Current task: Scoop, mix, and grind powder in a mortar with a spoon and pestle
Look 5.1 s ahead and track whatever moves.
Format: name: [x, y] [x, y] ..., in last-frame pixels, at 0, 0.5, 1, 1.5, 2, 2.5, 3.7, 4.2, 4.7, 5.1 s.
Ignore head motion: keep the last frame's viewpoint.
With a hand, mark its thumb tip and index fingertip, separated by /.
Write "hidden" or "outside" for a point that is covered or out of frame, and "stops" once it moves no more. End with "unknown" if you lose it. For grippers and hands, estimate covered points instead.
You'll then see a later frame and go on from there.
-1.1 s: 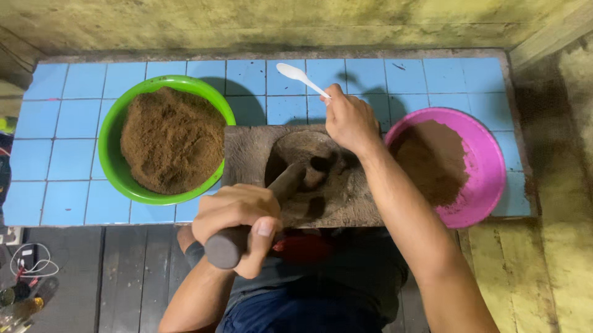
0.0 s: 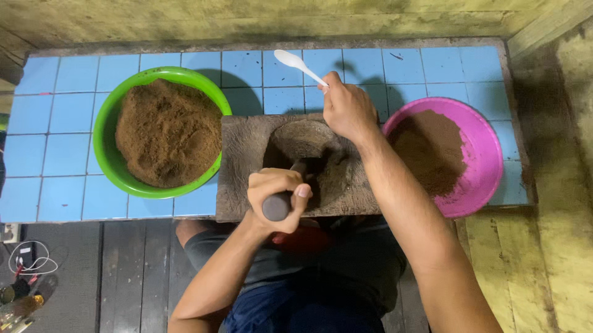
dark wooden pestle: [290, 182] [288, 179] [270, 188] [285, 185] [307, 180] [280, 182] [301, 189] [314, 187] [283, 192] [289, 186]
left hand: [305, 180]/[300, 202] [300, 176]/[296, 198] [282, 192]/[280, 218] [290, 176]/[289, 196] [330, 178]/[325, 196] [289, 203]/[291, 220] [322, 211]/[317, 223] [340, 211]/[333, 222] [286, 219]/[282, 230] [296, 189]/[296, 208]

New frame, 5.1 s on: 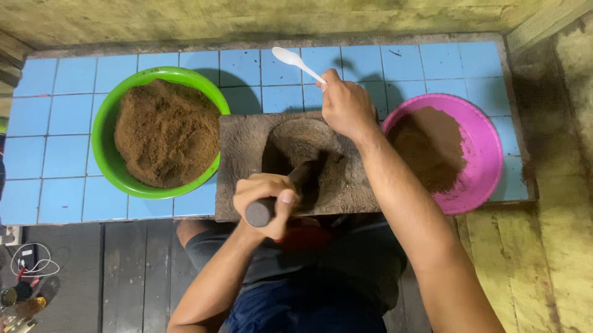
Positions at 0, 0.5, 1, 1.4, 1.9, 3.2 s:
dark wooden pestle: [286, 186] [289, 180] [275, 191] [293, 185] [300, 185] [278, 187]
left hand: [294, 189]/[294, 207] [299, 179]/[299, 199] [273, 215]/[274, 225] [306, 189]/[305, 209] [322, 198]/[314, 216] [293, 189]/[293, 211]

